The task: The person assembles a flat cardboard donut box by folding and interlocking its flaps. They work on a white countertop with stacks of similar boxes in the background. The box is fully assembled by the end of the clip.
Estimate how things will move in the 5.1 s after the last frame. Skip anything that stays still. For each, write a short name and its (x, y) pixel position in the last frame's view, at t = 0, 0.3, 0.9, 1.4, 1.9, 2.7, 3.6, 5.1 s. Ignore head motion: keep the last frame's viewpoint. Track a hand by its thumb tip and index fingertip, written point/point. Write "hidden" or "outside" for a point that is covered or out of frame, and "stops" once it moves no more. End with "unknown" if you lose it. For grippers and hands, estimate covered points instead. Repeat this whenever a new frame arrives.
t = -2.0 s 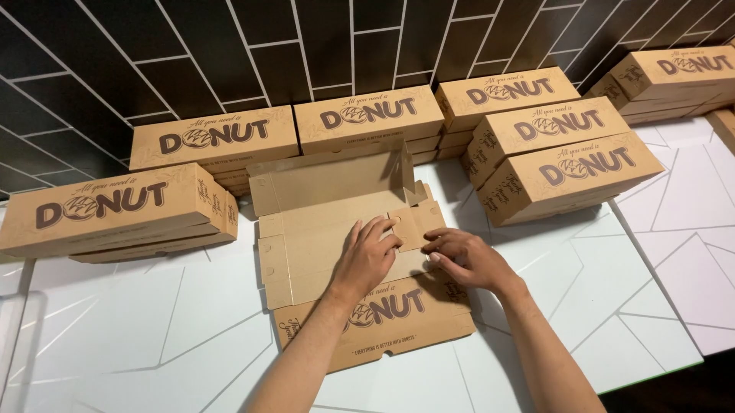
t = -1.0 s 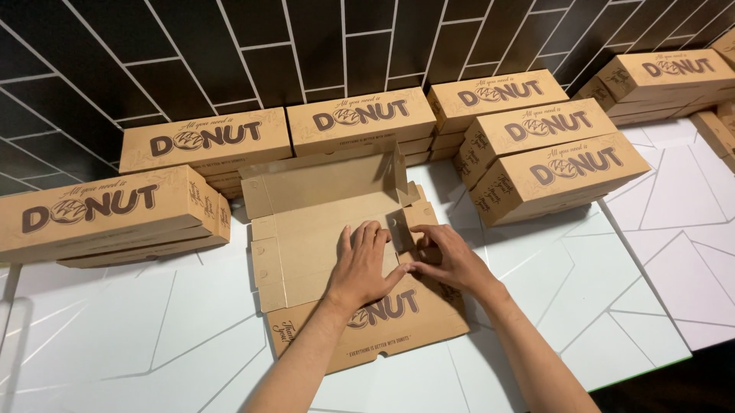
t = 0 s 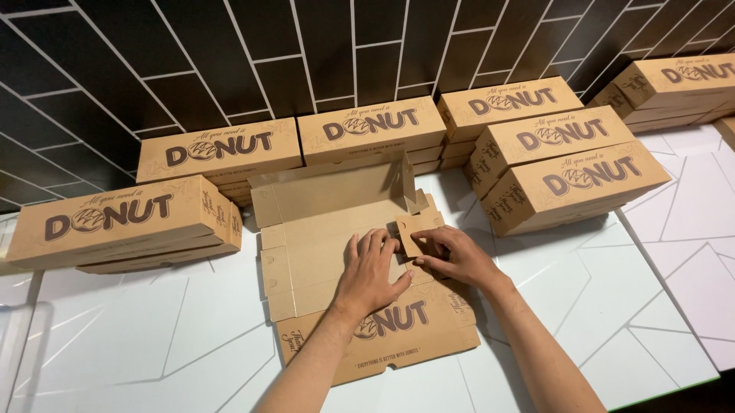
unfolded brown cardboard donut box: (342, 240) (344, 241) (344, 239) (344, 239) (343, 235) (344, 236) (392, 281) (388, 279)
left hand: (410, 274)/(396, 253) (409, 273)/(397, 253) (412, 273)/(398, 254) (411, 272)/(399, 255) (413, 269)/(399, 250) (418, 275)/(401, 253) (315, 233)/(284, 220) (322, 239)/(320, 218)
right hand: (416, 262)/(413, 235) (417, 263)/(415, 237) (419, 281)/(415, 241) (420, 264)/(417, 241) (421, 272)/(416, 241) (422, 253)/(423, 221) (476, 301)/(473, 264) (334, 242)/(322, 216)

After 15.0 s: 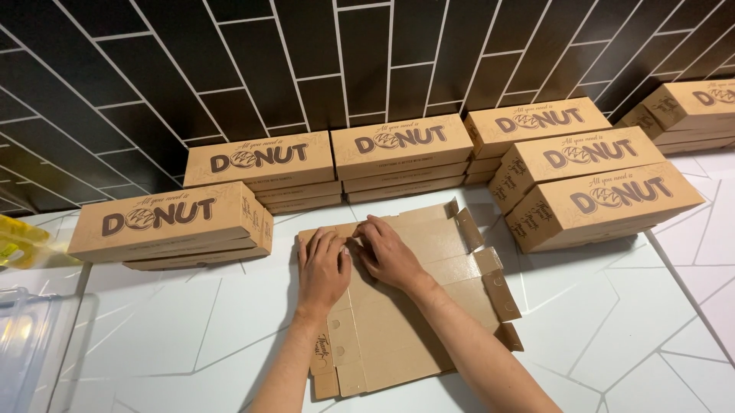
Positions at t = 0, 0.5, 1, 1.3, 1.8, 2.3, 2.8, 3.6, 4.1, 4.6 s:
unfolded brown cardboard donut box: (411, 296) (403, 282) (399, 273) stops
left hand: (346, 252)/(346, 242) (329, 240)/(315, 237) (332, 240)/(312, 227) (356, 253)/(352, 243) (339, 255)/(344, 249) (339, 250)/(343, 242) (340, 250)/(343, 242) (343, 252)/(343, 257) stops
right hand: (357, 253)/(356, 237) (369, 269)/(360, 241) (364, 258)/(355, 233) (365, 261)/(356, 231) (361, 262)/(353, 237) (361, 272)/(347, 248) (354, 264)/(350, 253) (354, 256)/(350, 249) stops

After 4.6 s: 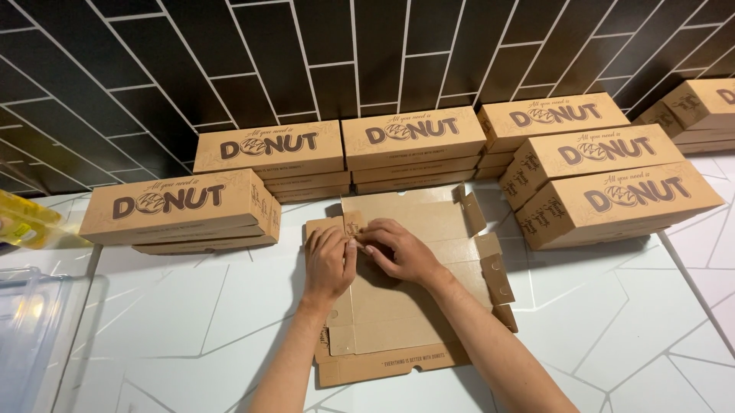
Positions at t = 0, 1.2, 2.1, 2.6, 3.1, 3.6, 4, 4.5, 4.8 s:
left hand: (353, 242)/(352, 246) (355, 237)/(355, 229) (355, 240)/(357, 239) (355, 241)/(358, 239) (356, 239)/(356, 226) (358, 239)/(356, 228) (359, 238)/(358, 223) (364, 243)/(345, 239) (348, 239)/(342, 243)
right hand: (367, 249)/(361, 241) (364, 255)/(361, 246) (363, 256)/(360, 241) (365, 251)/(362, 244) (366, 246)/(367, 247) (366, 249)/(372, 255) (367, 248)/(369, 249) (378, 238)/(377, 232) (387, 265)/(388, 250)

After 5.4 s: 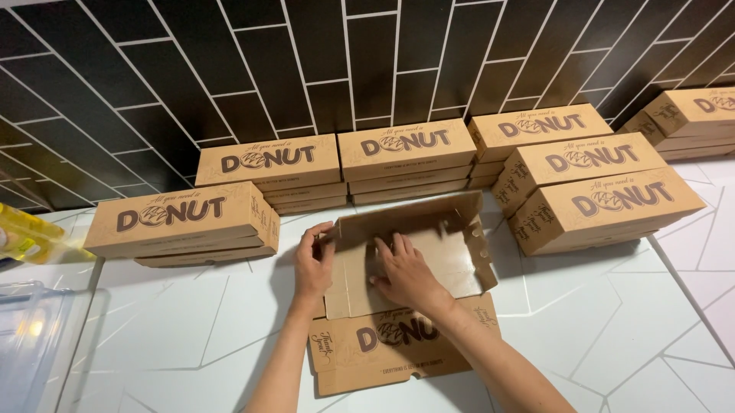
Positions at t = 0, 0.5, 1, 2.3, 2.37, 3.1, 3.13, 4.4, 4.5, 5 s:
unfolded brown cardboard donut box: (405, 258) (403, 241) stops
left hand: (331, 242)/(331, 228) (347, 254)/(347, 226) (361, 260)/(360, 253) (360, 258)/(353, 238) (361, 258)/(352, 235) (356, 260)/(358, 239) (356, 259)/(355, 237) stops
right hand: (376, 287)/(379, 244) (369, 274)/(373, 236) (364, 272)/(361, 235) (371, 269)/(362, 244) (370, 269)/(362, 244) (371, 270)/(358, 243) (371, 269)/(358, 244) (369, 266)/(361, 244) (367, 266)/(362, 240) (368, 267)/(362, 238)

